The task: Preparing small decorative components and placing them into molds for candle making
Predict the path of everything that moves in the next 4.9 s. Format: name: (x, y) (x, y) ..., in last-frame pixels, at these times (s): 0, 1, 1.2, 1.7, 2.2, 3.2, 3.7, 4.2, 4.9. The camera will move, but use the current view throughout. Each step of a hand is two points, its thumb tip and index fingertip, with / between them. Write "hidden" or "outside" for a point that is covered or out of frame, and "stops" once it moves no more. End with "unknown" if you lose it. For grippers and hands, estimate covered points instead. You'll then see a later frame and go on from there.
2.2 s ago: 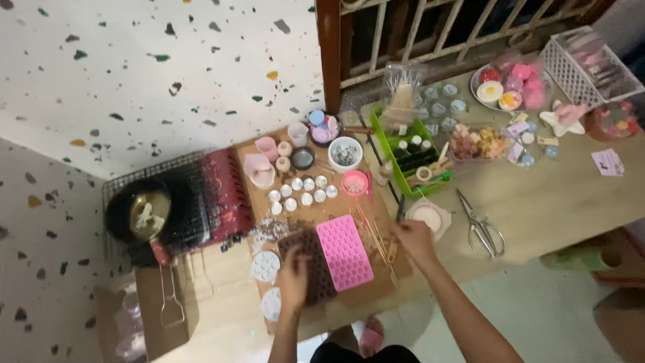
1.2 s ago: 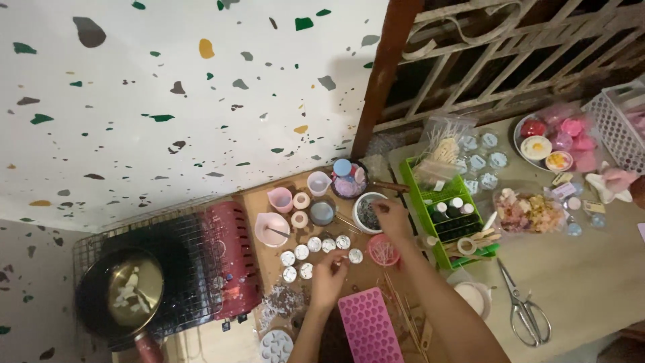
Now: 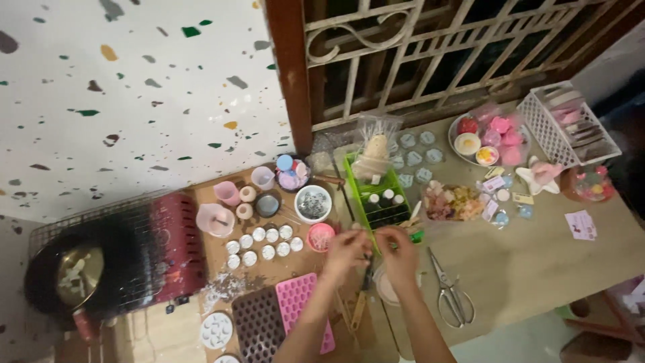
white roll of adhesive dots: (394, 238) (392, 250) (379, 260) (331, 284) (311, 288) (300, 290) (304, 287) (308, 284) (304, 290)
left hand: (366, 233)/(362, 233) (393, 258)/(392, 252) (376, 277)/(371, 265) (325, 313)/(319, 262) (302, 313)/(297, 257) (284, 313)/(280, 260) (289, 306)/(286, 255) (294, 306)/(291, 257) (287, 305)/(292, 259)
right hand: (378, 233)/(379, 231) (420, 290)/(418, 286) (389, 286)/(386, 281) (360, 278)/(356, 270) (348, 268)/(346, 264) (331, 268)/(332, 262) (328, 272)/(327, 269) (325, 276)/(324, 265) (334, 272)/(331, 271)

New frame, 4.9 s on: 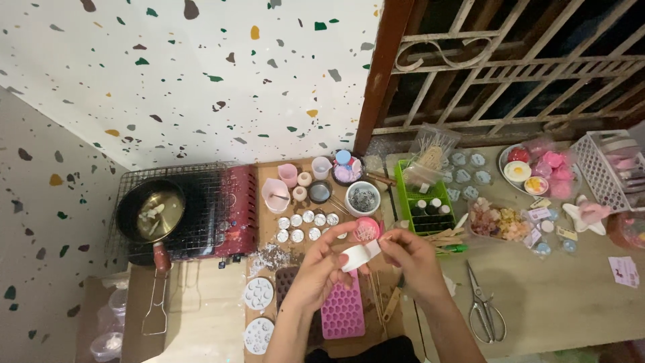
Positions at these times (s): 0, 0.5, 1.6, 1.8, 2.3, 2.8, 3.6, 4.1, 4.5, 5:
white roll of adhesive dots: (354, 258) (350, 249) (358, 259) (355, 257) (323, 247) (327, 245) (338, 241) (350, 265) (359, 271) (361, 272)
aluminum tealight cup: (338, 230) (338, 230) (338, 230) (338, 230) (338, 230) (341, 240) (357, 222) (361, 238) (365, 243) (369, 243)
small metal wick tab with wick: hidden (373, 238) (382, 248) (381, 245) (411, 214) (399, 203) (370, 224) (376, 241) (367, 244) hidden
left hand: (347, 259)/(355, 223) (343, 249)/(353, 223) (359, 265)/(360, 221) (356, 261)/(357, 222) (323, 243)/(323, 239) (340, 248)/(340, 245) (356, 241)/(349, 226) (350, 242)/(361, 220) (350, 240)/(372, 227) (355, 242)/(373, 228)
right hand: (385, 246)/(381, 245) (376, 248)/(375, 238) (390, 252)/(376, 240) (388, 250)/(379, 243) (414, 220)/(411, 215) (404, 207)/(402, 204) (384, 229)/(379, 227) (381, 251)/(379, 245) (374, 255)/(375, 244) (375, 254)/(376, 243)

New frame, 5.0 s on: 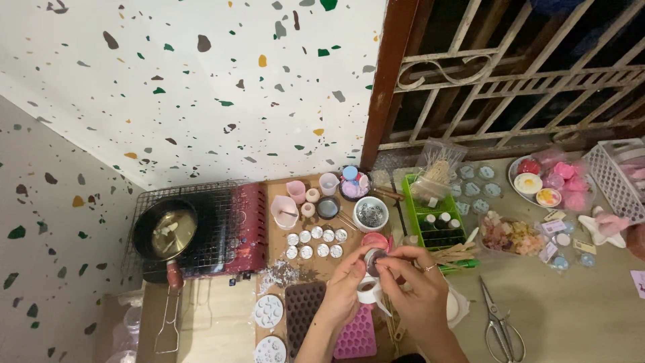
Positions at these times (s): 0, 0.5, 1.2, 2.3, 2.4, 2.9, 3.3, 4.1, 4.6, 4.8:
white roll of adhesive dots: (368, 291) (369, 290) (367, 288) (345, 293) (332, 285) (318, 240) (323, 252) (319, 244) (321, 244) (327, 249)
aluminum tealight cup: (374, 262) (374, 260) (375, 255) (365, 253) (367, 242) (356, 245) (349, 246) stops
left hand: (361, 262)/(379, 246) (367, 264)/(379, 244) (362, 259)/(374, 253) (339, 271)/(348, 270) (321, 261)/(335, 260) (311, 244)/(305, 217) (319, 248)/(323, 231) (314, 232)/(318, 230) (317, 232)/(318, 230) (325, 237)/(325, 235)
right hand: (381, 273)/(381, 262) (379, 269)/(380, 261) (378, 265)/(380, 256) (351, 264)/(359, 243) (369, 251)/(365, 231) (346, 254)/(350, 239) (419, 247)/(421, 246) (372, 218)/(366, 210) (371, 219)/(370, 213) (373, 220)/(374, 210)

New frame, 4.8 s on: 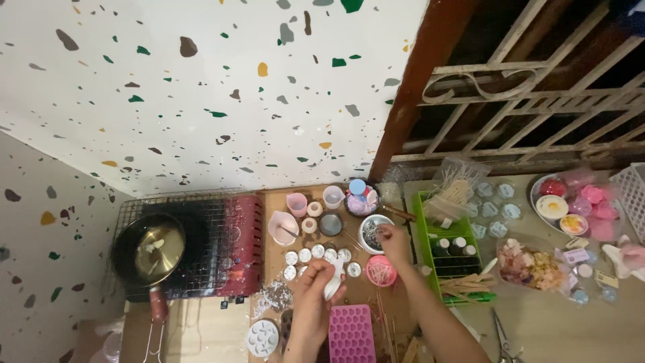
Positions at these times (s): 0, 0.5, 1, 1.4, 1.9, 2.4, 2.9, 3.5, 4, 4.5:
white roll of adhesive dots: (333, 285) (368, 306) (379, 327) (376, 326) (378, 322) (376, 323) (387, 338) (379, 340) (381, 338) (385, 339)
small metal wick tab with wick: hidden (375, 283) (385, 307) (387, 307) (384, 306) hidden hidden hidden hidden hidden
left hand: (331, 270)/(331, 268) (370, 287)/(378, 286) (385, 313)/(386, 306) (380, 310)/(384, 306) (369, 309)/(383, 306) (383, 330)/(382, 282) outside/(398, 295) (379, 353)/(375, 294) (386, 347)/(375, 294) (387, 342)/(376, 297)
right hand: (379, 237)/(380, 226) (387, 294)/(379, 286) (395, 323)/(390, 315) (392, 324)/(391, 307) (397, 322)/(394, 312) (427, 322)/(423, 314) (417, 333)/(413, 319) (422, 328)/(418, 318) (410, 331)/(409, 322) (407, 333)/(410, 323)

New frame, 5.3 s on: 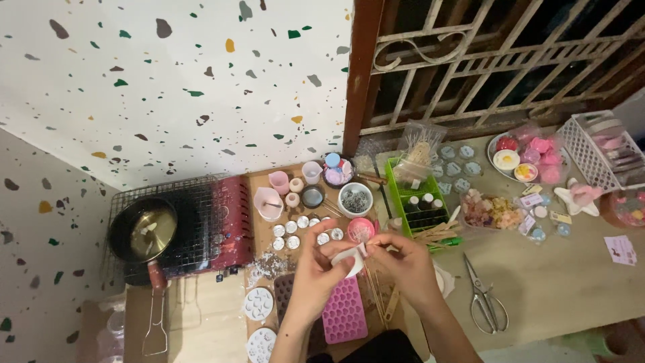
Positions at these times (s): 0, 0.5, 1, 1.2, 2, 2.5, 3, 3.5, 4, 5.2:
white roll of adhesive dots: (349, 262) (346, 264) (335, 258) (323, 253) hidden hidden (329, 250) (334, 262) (345, 262) (344, 267)
aluminum tealight cup: (326, 221) (326, 221) (326, 221) (326, 221) (326, 221) (329, 215) (338, 219) (344, 231) stops
small metal wick tab with wick: (366, 245) (367, 253) (361, 248) (362, 241) (377, 217) (373, 210) (357, 223) (361, 233) (354, 236) hidden
left hand: (351, 266)/(335, 223) (340, 263)/(336, 222) (329, 253)/(326, 222) (317, 249)/(315, 219) (321, 229)/(319, 233) (324, 220)/(318, 219) (337, 227)/(336, 217) (338, 236)/(336, 232) (344, 238)/(341, 236) (350, 241)/(351, 234)
right hand: (371, 251)/(365, 247) (373, 254)/(363, 246) (366, 246)/(357, 243) (368, 241)/(356, 240) (382, 219)/(375, 219) (377, 214)/(373, 212) (360, 225)/(355, 224) (366, 240)/(363, 231) (364, 246)/(363, 238) (359, 244)/(358, 233)

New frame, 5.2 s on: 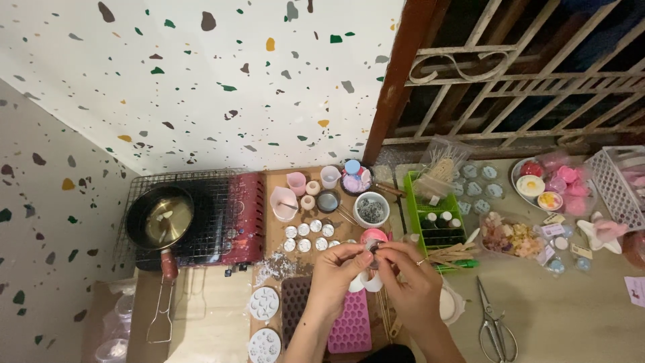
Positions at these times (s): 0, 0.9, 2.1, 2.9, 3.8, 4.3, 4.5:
white roll of adhesive dots: (360, 283) (355, 288) (309, 253) (319, 249) (323, 246) (326, 251) (332, 251)
aluminum tealight cup: (371, 248) (367, 258) (337, 221) stops
left hand: (368, 258)/(370, 249) (363, 267)/(364, 261) (306, 252)/(308, 234) (314, 248)/(315, 231) (318, 245)/(320, 230) (321, 249)/(324, 233) (327, 245)/(331, 233)
right hand: (379, 262)/(379, 252) (367, 269)/(368, 265) (354, 222)/(356, 219) (382, 214)/(379, 206) (374, 214)/(371, 214) (373, 205)/(373, 202) (367, 211)/(367, 199)

